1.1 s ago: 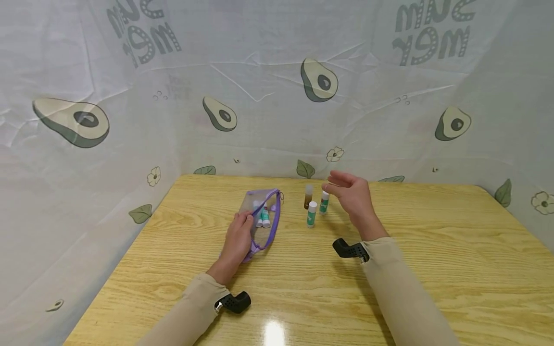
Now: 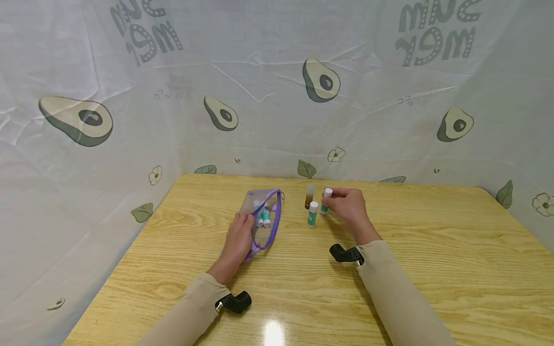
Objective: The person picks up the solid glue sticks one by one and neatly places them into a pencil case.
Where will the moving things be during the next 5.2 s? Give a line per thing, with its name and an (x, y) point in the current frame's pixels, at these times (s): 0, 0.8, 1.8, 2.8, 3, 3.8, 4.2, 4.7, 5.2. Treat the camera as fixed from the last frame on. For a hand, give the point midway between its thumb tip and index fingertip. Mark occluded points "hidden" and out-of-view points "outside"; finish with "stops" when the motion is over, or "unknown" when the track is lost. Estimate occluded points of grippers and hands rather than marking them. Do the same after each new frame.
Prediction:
green glue stick with white cap: (326, 201) (326, 200) (327, 197) (327, 186) (327, 185) (327, 178) (328, 175) (327, 174) (320, 177)
right hand: (330, 194) (329, 197) (330, 194) (331, 184) (331, 182) (330, 174) (330, 172) (329, 171) (322, 174)

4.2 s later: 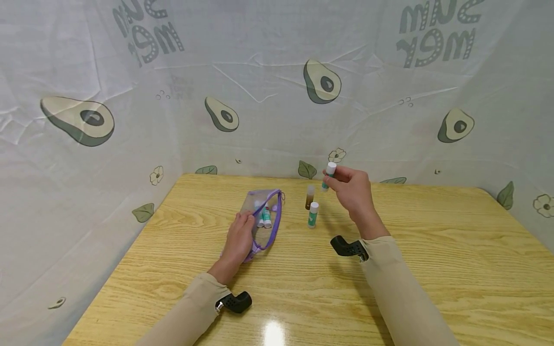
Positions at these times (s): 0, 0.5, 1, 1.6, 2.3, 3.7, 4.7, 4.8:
green glue stick with white cap: (329, 176) (328, 174) (320, 177) (301, 184) (279, 198) (277, 204) (279, 211) (279, 211)
right hand: (331, 172) (330, 171) (323, 174) (304, 182) (282, 194) (279, 202) (281, 210) (281, 210)

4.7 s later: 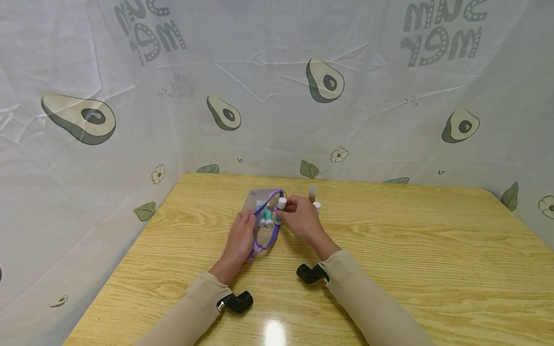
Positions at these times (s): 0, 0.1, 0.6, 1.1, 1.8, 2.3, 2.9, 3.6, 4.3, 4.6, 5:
green glue stick with white cap: (280, 210) (280, 211) (279, 212) (275, 214) (270, 218) stops
right hand: (283, 210) (283, 210) (281, 211) (278, 213) (280, 214) (279, 212) (280, 210) (280, 202) (281, 196) (281, 194) (285, 188)

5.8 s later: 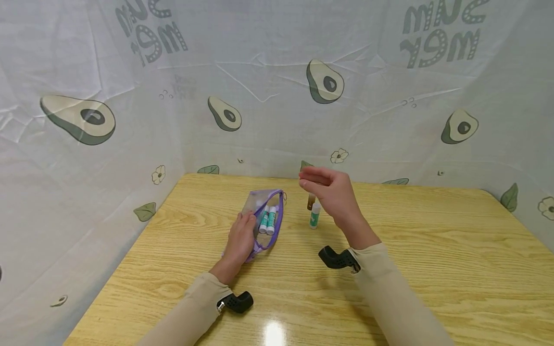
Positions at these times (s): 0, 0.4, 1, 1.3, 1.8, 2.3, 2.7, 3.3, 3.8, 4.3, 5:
green glue stick with white cap: (314, 216) (314, 216) (314, 216) (314, 216) (315, 214) (312, 212) (311, 213) (307, 213) (295, 211) (282, 210) (274, 213)
right hand: (307, 176) (319, 171) (330, 170) (323, 180) (314, 199) (314, 207) (313, 208) (310, 207) (298, 206) (285, 205) (278, 207)

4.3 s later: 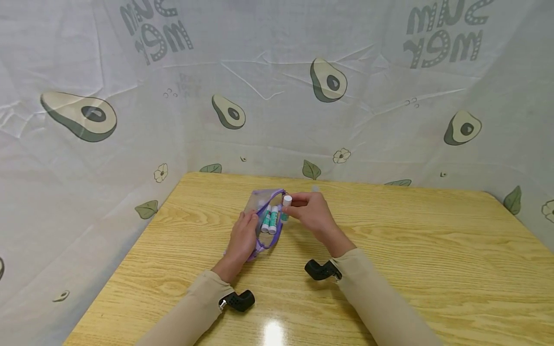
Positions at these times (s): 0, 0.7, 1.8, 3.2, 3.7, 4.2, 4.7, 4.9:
green glue stick with white cap: (286, 209) (278, 211) (272, 220) (267, 230) stops
right hand: (288, 203) (282, 206) (282, 210) (281, 207) (281, 206) (283, 203) (290, 196) (291, 192)

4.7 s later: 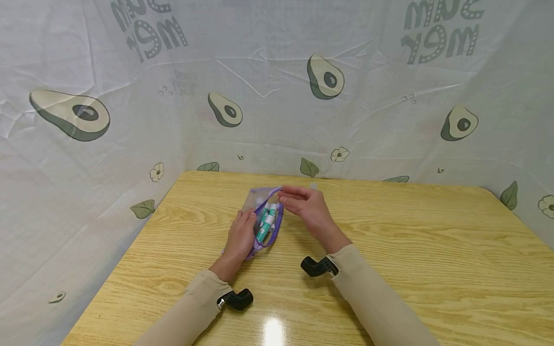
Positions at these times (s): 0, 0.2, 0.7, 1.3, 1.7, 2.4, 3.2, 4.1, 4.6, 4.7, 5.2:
right hand: (287, 193) (289, 190) (307, 177) (330, 167) (338, 163) (330, 168) (316, 186) stops

